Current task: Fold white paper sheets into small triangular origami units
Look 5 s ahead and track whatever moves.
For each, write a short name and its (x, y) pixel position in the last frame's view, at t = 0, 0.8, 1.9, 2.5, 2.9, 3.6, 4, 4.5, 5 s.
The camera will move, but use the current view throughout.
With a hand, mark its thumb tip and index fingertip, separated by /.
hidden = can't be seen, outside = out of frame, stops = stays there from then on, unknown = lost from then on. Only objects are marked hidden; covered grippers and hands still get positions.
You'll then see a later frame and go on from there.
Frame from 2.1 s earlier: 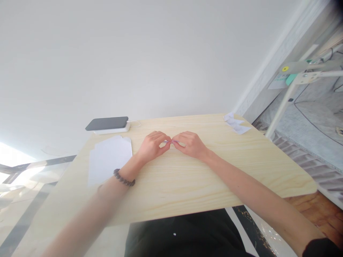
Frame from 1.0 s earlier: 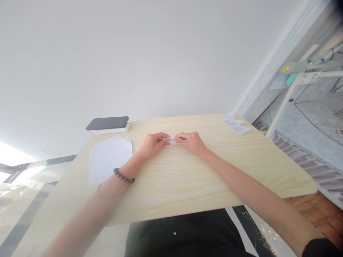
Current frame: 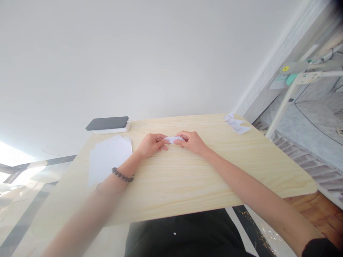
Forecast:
right hand: (176, 142)/(175, 140) (180, 135)/(179, 140) (178, 142)/(177, 140) (175, 145)/(174, 145) (175, 146)/(174, 146) (177, 142)/(178, 143) stops

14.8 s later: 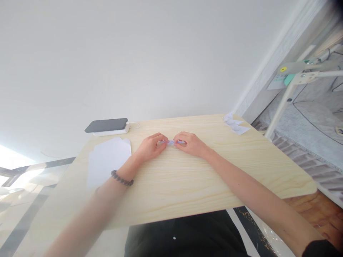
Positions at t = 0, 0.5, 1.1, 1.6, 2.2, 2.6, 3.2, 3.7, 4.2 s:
left hand: (165, 144)/(168, 143) (168, 145)/(168, 146) (170, 149)/(171, 146) (172, 149)/(172, 145) (169, 146)/(168, 146) (167, 143)/(166, 143) (166, 142)/(165, 142) (167, 144)/(168, 143) (164, 141)/(164, 141)
right hand: (178, 144)/(175, 145) (178, 144)/(175, 144) (176, 147)/(176, 146) (176, 148)/(174, 146) (176, 144)/(176, 142) (174, 146)/(175, 142) (180, 142)/(175, 142) (179, 142)/(176, 142) (179, 139)/(179, 138)

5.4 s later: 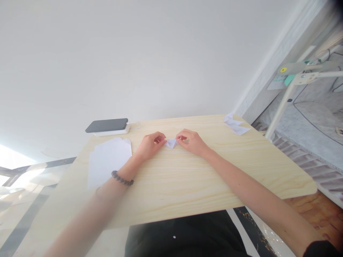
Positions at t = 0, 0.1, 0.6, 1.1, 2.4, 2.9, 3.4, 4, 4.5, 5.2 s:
white folded paper origami unit: (171, 143) (170, 143) (171, 145) (171, 146) (171, 145) (172, 142) (173, 141) (198, 138) (235, 137) hidden
left hand: (166, 141)/(167, 140) (167, 143)/(168, 139) (171, 149)/(171, 145) (172, 150)/(171, 144) (171, 148)/(172, 143) (166, 144)/(165, 140) (165, 141)/(165, 141) (173, 147)/(173, 138) (177, 146)/(177, 138) (176, 146)/(176, 138)
right hand: (179, 141)/(177, 142) (179, 142)/(177, 142) (175, 147)/(174, 145) (175, 148)/(174, 145) (175, 147)/(173, 145) (180, 142)/(178, 138) (181, 137)/(180, 138) (205, 134)/(205, 136) (244, 135)/(245, 134) (226, 128)/(228, 127)

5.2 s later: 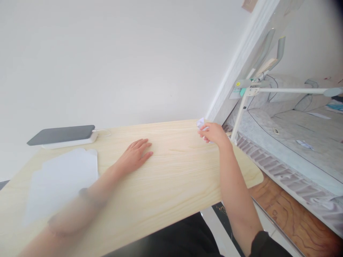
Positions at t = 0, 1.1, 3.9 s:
white paper sheet: (64, 182) (73, 176) (95, 146)
left hand: (151, 154)/(152, 145) (95, 170)/(99, 152) (100, 134)/(98, 140)
right hand: (198, 134)/(199, 132) (147, 149)/(148, 140) (147, 149)/(149, 140)

